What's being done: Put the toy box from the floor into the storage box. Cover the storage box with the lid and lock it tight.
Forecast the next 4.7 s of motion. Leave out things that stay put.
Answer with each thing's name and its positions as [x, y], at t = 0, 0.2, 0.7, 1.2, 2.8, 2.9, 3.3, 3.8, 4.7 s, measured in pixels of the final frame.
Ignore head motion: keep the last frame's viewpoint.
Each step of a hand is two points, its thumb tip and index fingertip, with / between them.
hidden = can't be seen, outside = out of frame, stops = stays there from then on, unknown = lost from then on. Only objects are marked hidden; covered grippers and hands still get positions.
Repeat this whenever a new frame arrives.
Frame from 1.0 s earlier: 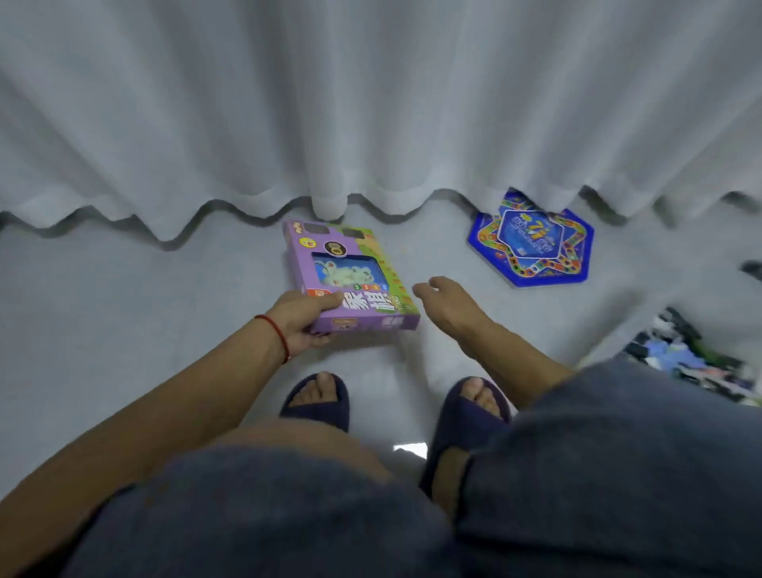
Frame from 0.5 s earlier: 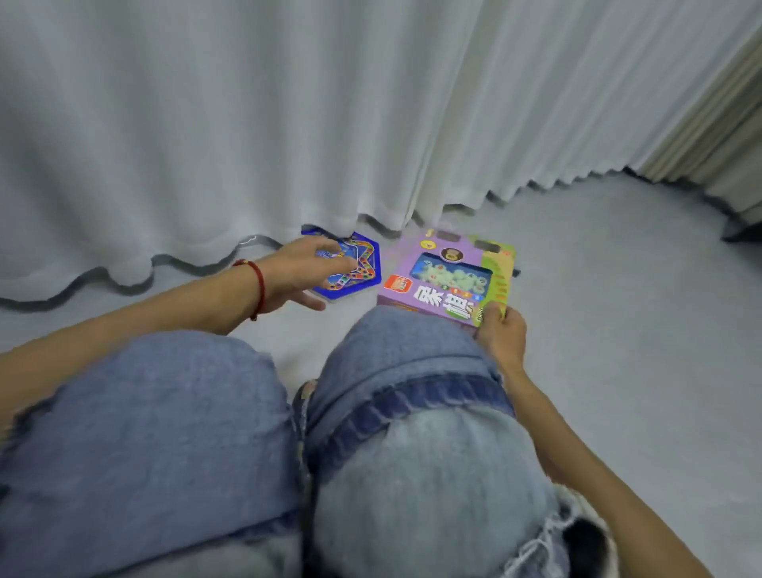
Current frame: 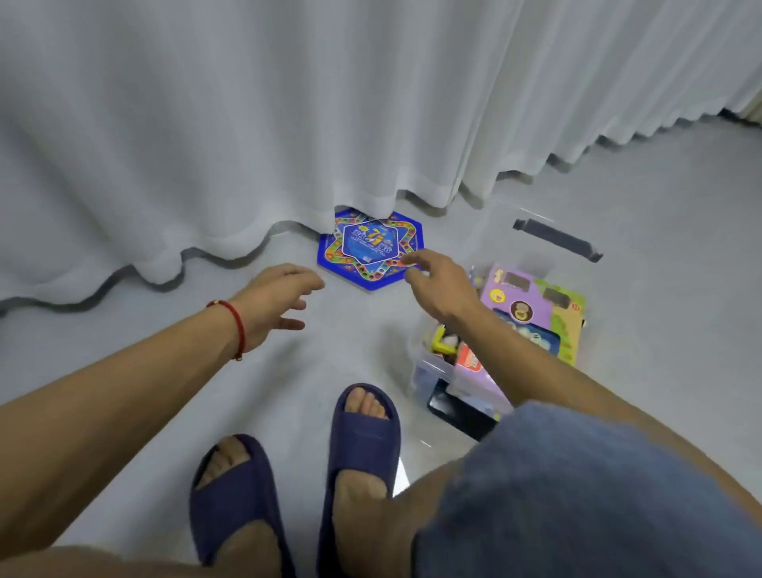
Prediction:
blue hexagonal game box: [370, 244] [370, 244] [373, 234] [476, 211] hidden [521, 324] [520, 337] [520, 337] [463, 310]
clear plastic storage box: [506, 328] [506, 328] [506, 328] [506, 328] [506, 328] [506, 328] [506, 328] [506, 328] [470, 343]
clear lid with black handle: hidden hidden hidden hidden outside outside [671, 332] [545, 325] [487, 292]
left hand: [321, 278]/[320, 278] [320, 265]/[319, 270] [302, 257]/[302, 260] [374, 214]/[367, 204] unknown
right hand: [412, 270]/[404, 261] [362, 267]/[371, 266] [368, 244]/[379, 251] [557, 240]/[553, 250] [655, 545]/[669, 535] [701, 490]/[721, 473] [621, 230]/[633, 230] [629, 331]/[657, 318] [502, 383]/[489, 386]

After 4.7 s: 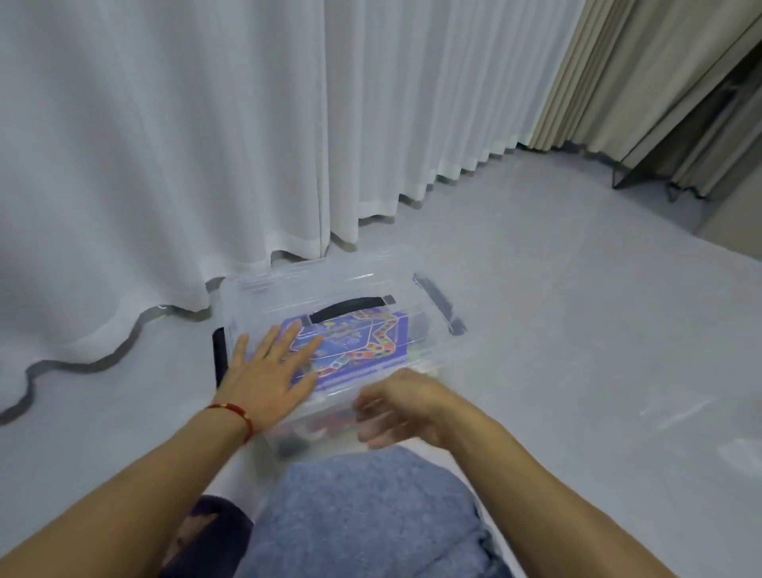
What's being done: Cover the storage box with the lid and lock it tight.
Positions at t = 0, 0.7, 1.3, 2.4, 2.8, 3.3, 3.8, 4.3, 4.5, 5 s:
purple and green toy box: hidden hidden hidden [157, 368] outside hidden hidden hidden hidden hidden
blue hexagonal game box: [345, 343] [331, 352] [322, 351] [123, 282] outside outside hidden hidden hidden hidden
clear plastic storage box: [339, 369] [329, 368] [327, 366] [155, 332] outside outside hidden hidden hidden hidden
clear lid with black handle: [342, 322] [326, 327] [321, 329] [77, 243] hidden hidden hidden hidden hidden hidden
left hand: [315, 372]/[319, 333] [281, 349]/[272, 349] [228, 325]/[202, 356] outside unknown
right hand: [366, 395]/[358, 402] [432, 310]/[448, 319] [433, 312]/[444, 318] [249, 169]/[279, 200] outside outside unknown

